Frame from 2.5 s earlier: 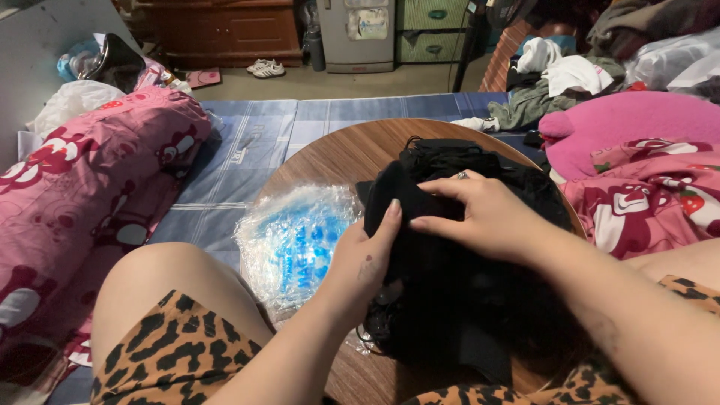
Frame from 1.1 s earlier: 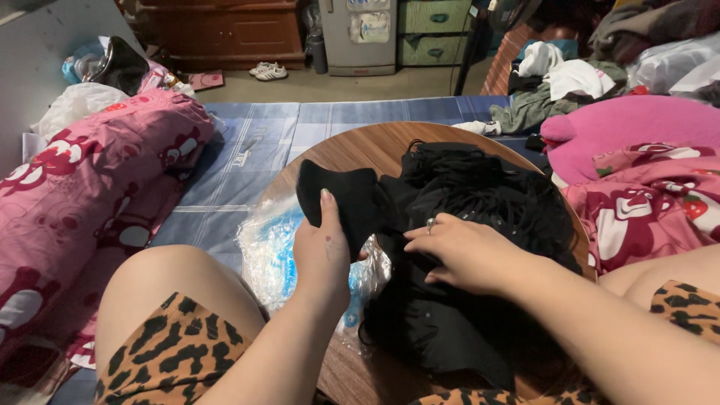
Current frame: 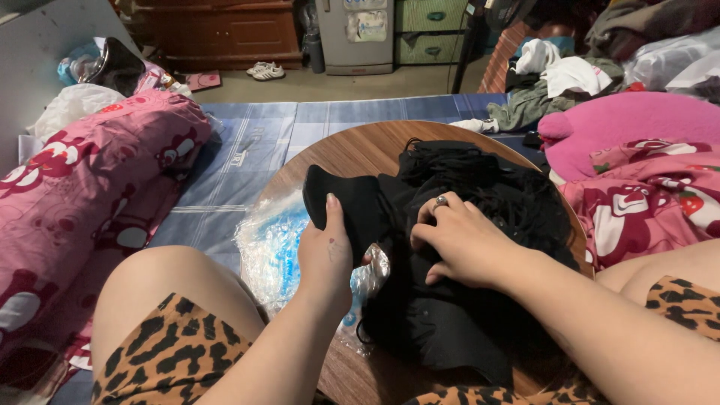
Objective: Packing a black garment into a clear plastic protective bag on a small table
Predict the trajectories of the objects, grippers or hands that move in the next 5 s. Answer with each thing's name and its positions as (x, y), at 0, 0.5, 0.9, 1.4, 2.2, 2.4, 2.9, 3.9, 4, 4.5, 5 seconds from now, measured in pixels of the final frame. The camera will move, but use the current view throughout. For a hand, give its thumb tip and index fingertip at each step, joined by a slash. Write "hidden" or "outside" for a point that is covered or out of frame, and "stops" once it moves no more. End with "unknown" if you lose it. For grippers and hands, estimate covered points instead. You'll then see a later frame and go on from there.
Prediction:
stack of black face masks: (351, 211) (351, 211) (351, 210) (369, 207) (416, 230) (418, 229) (405, 216) (406, 213) (393, 208) (359, 197) (353, 200)
black face mask: (450, 261) (450, 257) (453, 244) (428, 225) hidden hidden hidden hidden hidden hidden hidden
left hand: (327, 194)/(346, 216) (328, 195)/(345, 214) (329, 193)/(347, 214) (376, 194)/(392, 225) (352, 184)/(396, 211) (364, 193)/(430, 229) (393, 204)/(403, 229) (388, 198)/(397, 228) (366, 195)/(381, 223) (334, 184)/(353, 212) (333, 191)/(352, 215)
right hand: (431, 283)/(424, 247) (439, 266)/(438, 248) (427, 211)/(447, 202) (418, 177)/(418, 181) (421, 188)/(427, 190) (420, 191)/(430, 195) (434, 182)/(443, 181) (425, 225)/(425, 198) (433, 218)/(435, 195) (424, 282)/(413, 237) (451, 290)/(426, 249)

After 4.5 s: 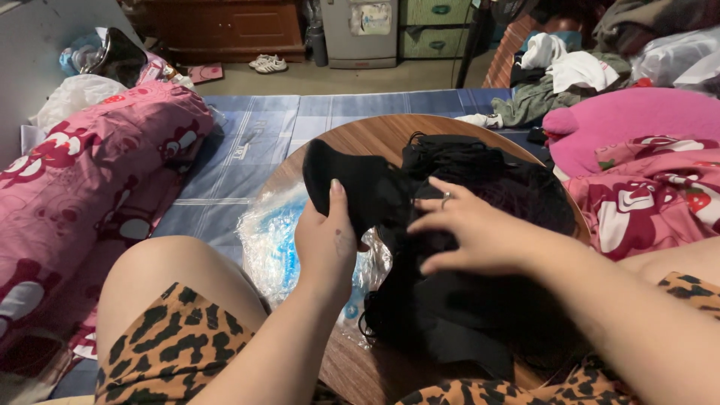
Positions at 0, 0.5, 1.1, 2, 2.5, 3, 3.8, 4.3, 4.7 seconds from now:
stack of black face masks: (358, 191) (352, 194) (353, 197) (353, 202) (349, 200) (379, 201) (415, 219) (415, 223) (415, 215)
black face mask: hidden (455, 275) (455, 275) (453, 262) (446, 232) (421, 215) hidden hidden hidden
left hand: (333, 178)/(352, 206) (332, 185)/(351, 209) (333, 187)/(353, 211) (332, 192)/(350, 212) (328, 192)/(345, 210) (383, 192)/(402, 216) (349, 176)/(403, 200) (407, 204)/(415, 225) (427, 222)/(423, 239)
right hand: (424, 276)/(412, 231) (451, 285)/(425, 244) (448, 283)/(436, 245) (445, 284)/(436, 238) (428, 226)/(440, 210) (410, 193)/(427, 180) (414, 200)/(424, 185) (415, 185)/(426, 164) (406, 197)/(401, 141)

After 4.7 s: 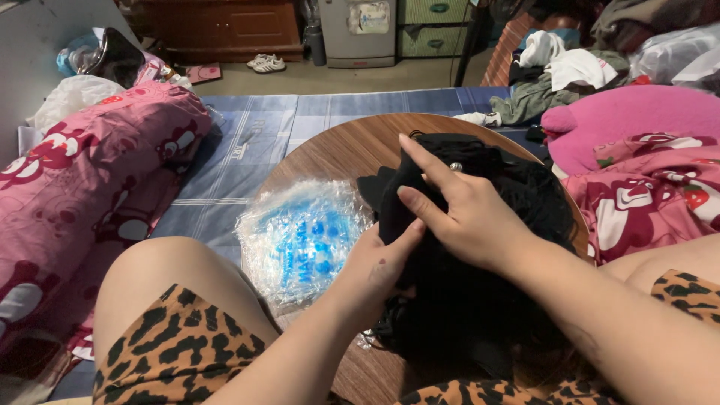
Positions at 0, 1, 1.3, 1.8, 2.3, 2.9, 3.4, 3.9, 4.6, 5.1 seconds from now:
stack of black face masks: (414, 214) (404, 207) (389, 198) (346, 196) (350, 200) (353, 202) (353, 203) (353, 203) (371, 197) (416, 221)
black face mask: hidden hidden hidden hidden (450, 252) (450, 252) (450, 247) (456, 226) (423, 217) hidden
left hand: (425, 221)/(422, 238) (385, 193)/(395, 229) (357, 183)/(373, 219) (324, 182)/(342, 206) (330, 186)/(349, 208) (332, 187)/(350, 208) (332, 188)/(349, 210) (335, 186)/(351, 209) (386, 183)/(407, 222) (340, 178)/(394, 204)
right hand: (405, 196)/(399, 141) (424, 218)/(420, 179) (438, 195)/(439, 180) (446, 272)/(431, 238) (444, 266)/(441, 228) (442, 262)/(438, 229) (449, 240)/(445, 235) (440, 189)/(449, 175) (417, 189)/(415, 182) (418, 190)/(422, 181)

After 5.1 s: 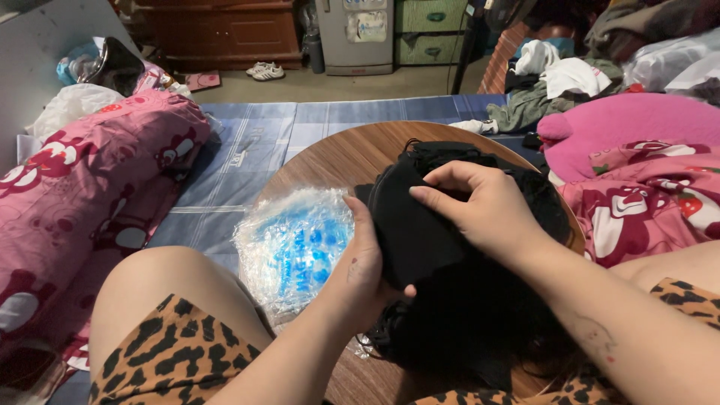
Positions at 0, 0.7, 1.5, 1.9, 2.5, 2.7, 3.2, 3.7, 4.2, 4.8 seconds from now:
stack of black face masks: (416, 227) (414, 231) (417, 245) (416, 230) (399, 214) (426, 225) (433, 217) (433, 216) (431, 222) (430, 225)
clear plastic bag with blue print: hidden hidden hidden hidden hidden hidden (307, 252) (321, 249) (327, 251) (332, 255)
left hand: (342, 185)/(395, 211) (417, 217)/(416, 246) (426, 226)/(421, 264) (410, 210)/(411, 248) (384, 190)/(395, 232) (423, 209)/(424, 235) (355, 199)/(379, 237) (288, 265)/(278, 267) (296, 255)/(287, 261) (313, 237)/(300, 242)
right hand: (418, 197)/(422, 188) (413, 196)/(410, 177) (412, 203)/(390, 190) (417, 218)/(412, 151) (449, 224)/(438, 175) (433, 224)/(418, 197) (428, 200)/(426, 194) (425, 203)/(428, 201) (428, 209)/(430, 204) (428, 211)/(430, 205)

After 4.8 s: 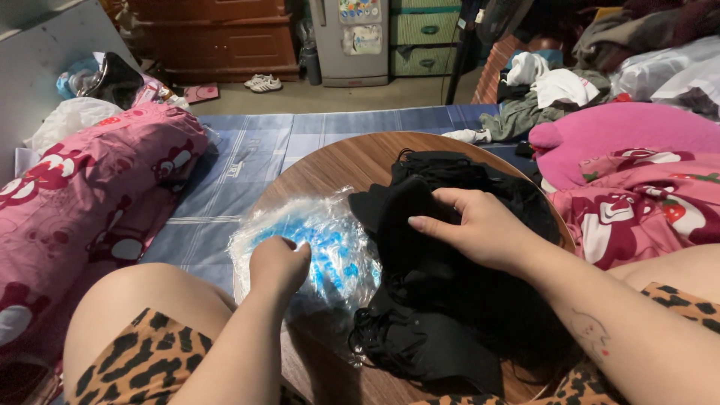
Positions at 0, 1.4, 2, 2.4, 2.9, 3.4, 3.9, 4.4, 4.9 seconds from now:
stack of black face masks: (419, 234) (430, 224) (432, 240) (448, 217) (406, 246) (416, 270) (415, 275) (428, 269) (424, 256)
clear plastic bag with blue print: (324, 264) (334, 227) (368, 256) (335, 210) (332, 212) (369, 226) (373, 222) (372, 219) (372, 205)
left hand: (305, 247)/(292, 252) (296, 192)/(309, 188) (329, 199)/(366, 215) (269, 183)/(302, 181) (349, 207)/(360, 211) (374, 231)/(386, 236) (375, 226)/(389, 217) (386, 237)/(399, 217) (391, 228)/(402, 210)
right hand: (416, 220)/(418, 214) (437, 184)/(420, 196) (430, 226)/(428, 227) (449, 193)/(446, 191) (405, 248)/(393, 216) (410, 265)/(393, 226) (409, 255)/(400, 242) (423, 225)/(418, 231) (414, 203)/(406, 212)

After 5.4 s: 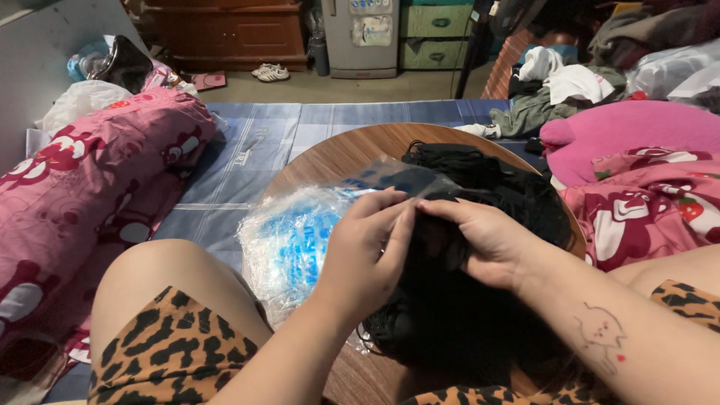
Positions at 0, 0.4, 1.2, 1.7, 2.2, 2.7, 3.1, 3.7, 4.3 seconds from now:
stack of black face masks: (430, 250) (417, 214) (415, 210) (436, 223) (432, 237) (436, 226) (406, 199) (423, 198) (439, 244)
clear plastic bag with blue print: (391, 194) (400, 198) (428, 213) (451, 225) (457, 244) (451, 224) (415, 195) (425, 187) (437, 235)
left hand: (410, 213)/(423, 199) (438, 230)/(451, 216) (482, 267)/(495, 248) (389, 206)/(391, 190) (392, 221)/(394, 239) (390, 203)/(393, 225) (362, 185)/(368, 196) (371, 177)/(369, 179) (423, 227)/(409, 229)
right hand: (422, 204)/(416, 208) (408, 213)/(407, 211) (422, 223)/(417, 224) (429, 220)/(426, 216) (416, 242)/(427, 241) (460, 177)/(453, 192) (461, 194)/(458, 191) (449, 165)/(440, 175) (441, 198)/(439, 215)

